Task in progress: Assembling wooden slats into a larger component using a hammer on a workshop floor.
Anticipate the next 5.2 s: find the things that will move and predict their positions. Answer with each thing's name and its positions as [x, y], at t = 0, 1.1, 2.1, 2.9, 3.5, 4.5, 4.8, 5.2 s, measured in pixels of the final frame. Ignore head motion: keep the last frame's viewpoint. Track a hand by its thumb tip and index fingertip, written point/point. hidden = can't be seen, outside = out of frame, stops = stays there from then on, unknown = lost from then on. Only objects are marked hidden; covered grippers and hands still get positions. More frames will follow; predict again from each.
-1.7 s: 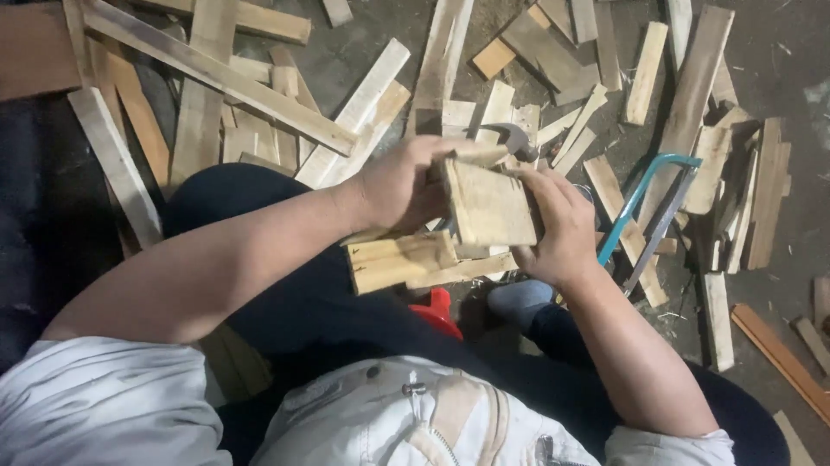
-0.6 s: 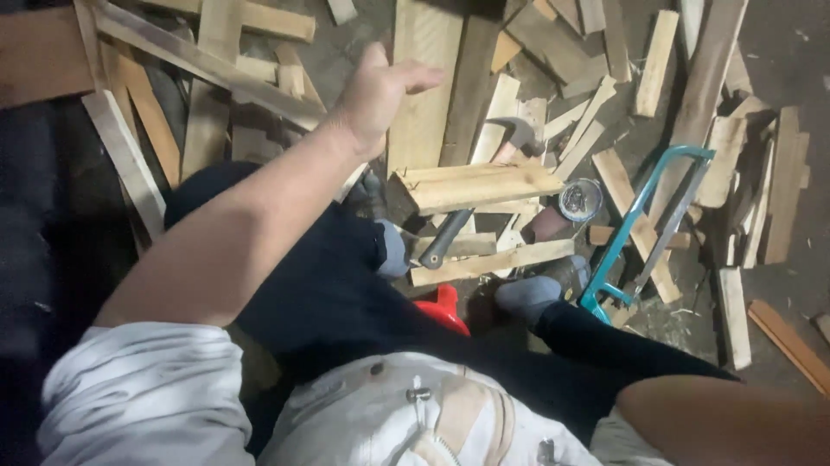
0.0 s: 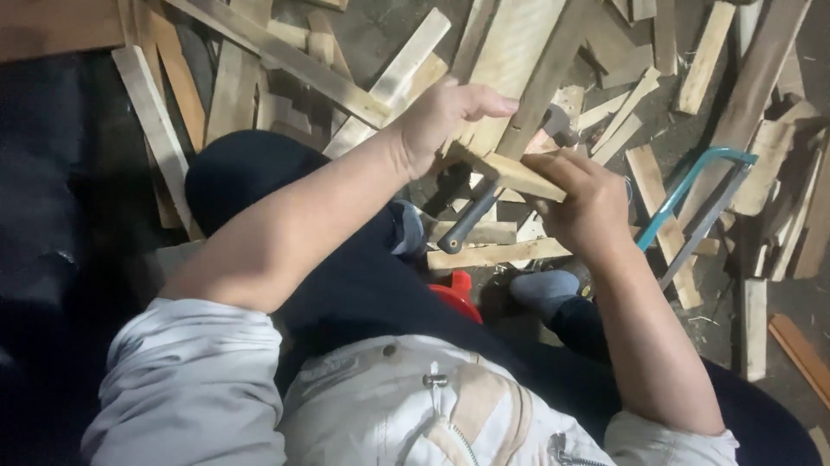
short pale wooden board: [508, 172] [487, 192] [502, 309] [470, 353] [581, 221] [641, 213] [622, 209] [611, 201]
wide wooden board: hidden [513, 75] [520, 299] [411, 294] [425, 74] [404, 124] [446, 111] [446, 111]
narrow wooden slat: [550, 71] [519, 89] hidden hidden hidden [380, 90] [450, 106] [450, 106]
short wooden end board: hidden [583, 31] [497, 197] [448, 199] [441, 132] hidden hidden hidden
left hand: [499, 106]/[534, 106] [489, 42]/[531, 39] [521, 222]/[489, 258] [430, 227]/[409, 253] [403, 11]/[418, 79] [447, 88]/[418, 98] [507, 124]/[486, 121] [633, 156]/[655, 158]
right hand: [533, 194]/[526, 162] [487, 219]/[488, 208] [523, 236]/[523, 202] [514, 286]/[518, 246] [598, 226]/[639, 164] [629, 256]/[584, 214] [604, 257]/[580, 232] [609, 238]/[584, 211]

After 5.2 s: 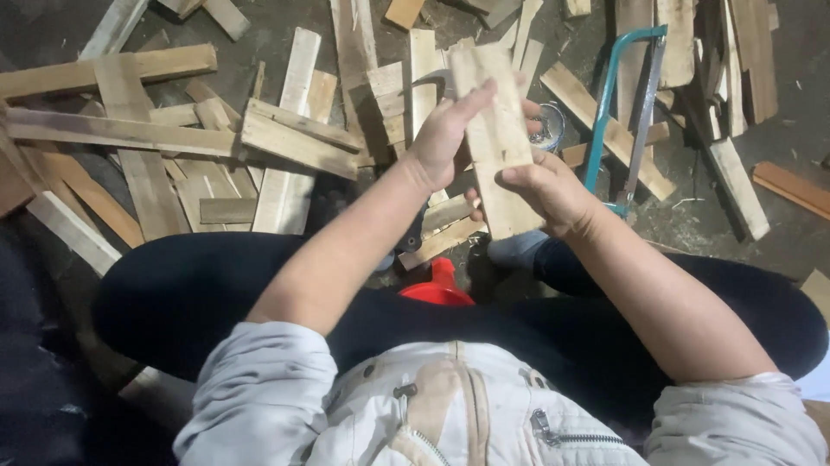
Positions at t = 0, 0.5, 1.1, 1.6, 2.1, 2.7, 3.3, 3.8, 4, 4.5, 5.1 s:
claw hammer: [425, 194] [425, 194] [425, 194] [424, 152] [511, 66] [541, 80] [559, 144] [564, 152] [565, 160] [573, 151] [585, 165]
short pale wooden board: [497, 140] [484, 127] [452, 115] [334, 77] [323, 58] [420, 115] [446, 111] [449, 129] [449, 132] [454, 149] [451, 128]
left hand: [485, 90]/[521, 76] [475, 66]/[504, 91] [442, 55]/[476, 78] [225, 70]/[296, 26] [227, 49]/[271, 11] [411, 81]/[457, 84] [451, 75]/[470, 56] [458, 101]/[473, 88] [451, 100]/[472, 94] [454, 113]/[482, 123] [437, 89]/[452, 75]
right hand: [509, 178]/[483, 160] [512, 154]/[484, 156] [470, 141]/[466, 133] [420, 186]/[413, 173] [480, 65]/[486, 36] [509, 54]/[517, 19] [511, 125]/[512, 141] [543, 123]/[545, 132] [534, 147]/[534, 144] [626, 82]/[622, 92] [616, 139]/[586, 159]

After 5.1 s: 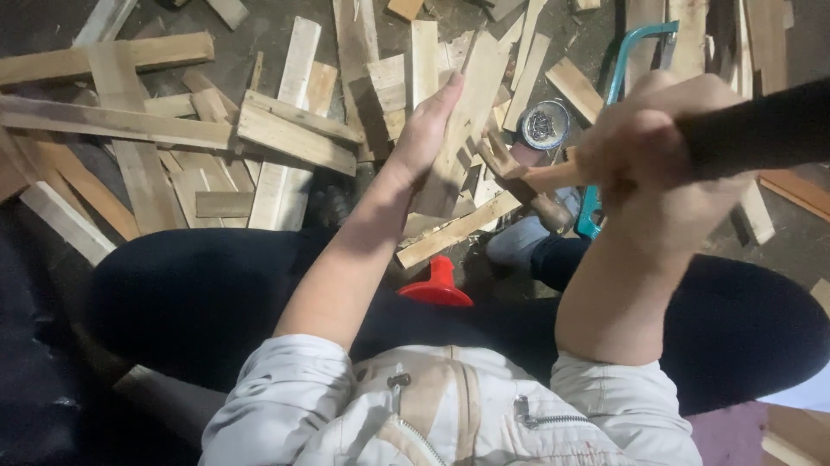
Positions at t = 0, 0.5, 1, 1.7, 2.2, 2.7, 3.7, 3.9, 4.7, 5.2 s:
claw hammer: [616, 162] [613, 148] [632, 138] [651, 171] [660, 164] [649, 168] [646, 181] [638, 175] [657, 177] [671, 202]
short pale wooden board: [463, 124] [477, 116] [477, 126] [483, 127] [483, 119] [456, 96] [443, 87] [444, 100] [474, 104] [498, 101]
left hand: [451, 84]/[466, 71] [472, 108]/[490, 74] [478, 119]/[493, 91] [484, 106]/[507, 116] [479, 105]/[510, 108] [462, 86]/[493, 62] [462, 94]/[479, 52] [447, 102]/[482, 60] [475, 131]/[515, 81] [486, 118]/[533, 79]
right hand: [651, 136]/[614, 156] [689, 91]/[664, 103] [738, 43]/[690, 90] [701, 124]/[664, 135] [784, 106]/[738, 117] [774, 122]/[707, 135] [823, 155]/[737, 147] outside/[736, 143] outside/[760, 142] outside/[790, 186]

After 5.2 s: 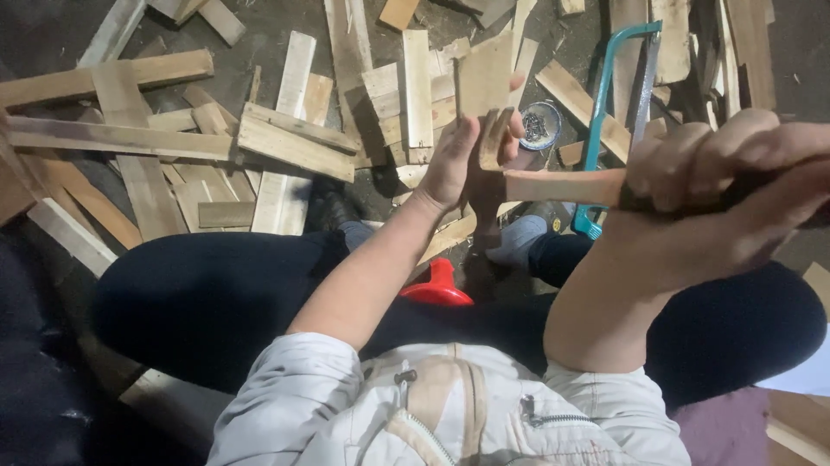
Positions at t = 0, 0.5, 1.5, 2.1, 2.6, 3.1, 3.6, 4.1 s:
claw hammer: [642, 189] [629, 204] [744, 254] [669, 211] [603, 189] [601, 188] [615, 202] [597, 215]
short pale wooden board: [484, 104] [473, 93] [512, 79] [442, 79] [411, 97] [420, 106] [414, 110] [392, 132]
left hand: [472, 120]/[517, 81] [447, 88]/[512, 77] [535, 96]/[515, 113] [420, 38]/[465, 38] [367, 46]/[459, 56] [394, 64]/[475, 72] [387, 59]/[473, 29] [350, 116]/[431, 65]
right hand: [824, 194]/[755, 169] [778, 221]/[719, 221] outside/[807, 300] outside/[775, 206] [773, 126]/[702, 139] [770, 136]/[708, 138] [789, 168]/[736, 165] [765, 164]/[709, 178]

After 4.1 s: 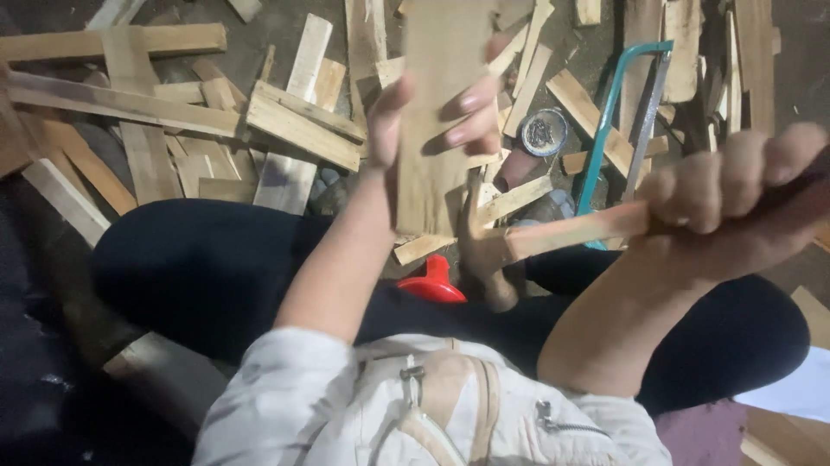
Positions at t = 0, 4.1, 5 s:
claw hammer: [648, 216] [652, 301] hidden
short pale wooden board: [441, 110] [141, 93] [141, 93]
left hand: [401, 88]/[490, 43] [496, 202]/[497, 202] [371, 84]/[314, 72]
right hand: outside/[778, 190] [810, 363]/[759, 369] unknown

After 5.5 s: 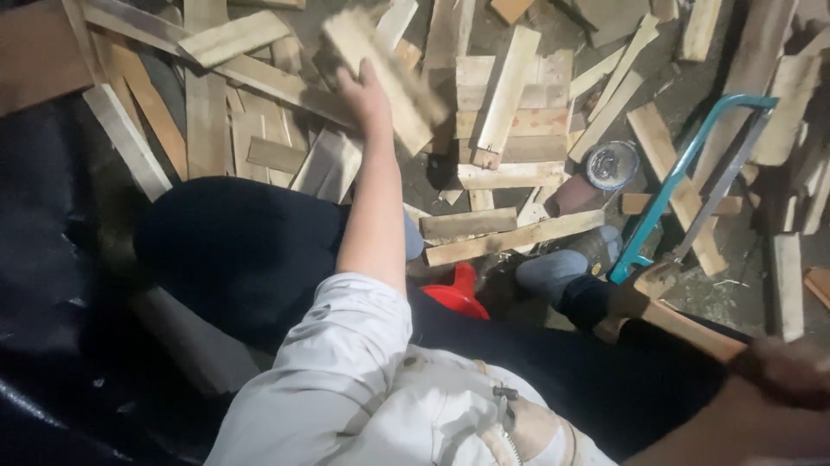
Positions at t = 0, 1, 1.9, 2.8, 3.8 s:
wide wooden board: [376, 83] [593, 141] [631, 172] [610, 169] [575, 85]
narrow wooden slat: [405, 71] [639, 126] [648, 133] [630, 130] [575, 134]
short wooden end board: hidden [665, 13] [680, 49] [720, 66] [627, 103]
left hand: [366, 65]/[364, 75] [585, 144]/[607, 87] [600, 176]/[633, 144] [615, 135]/[620, 122] [556, 119]/[546, 32]

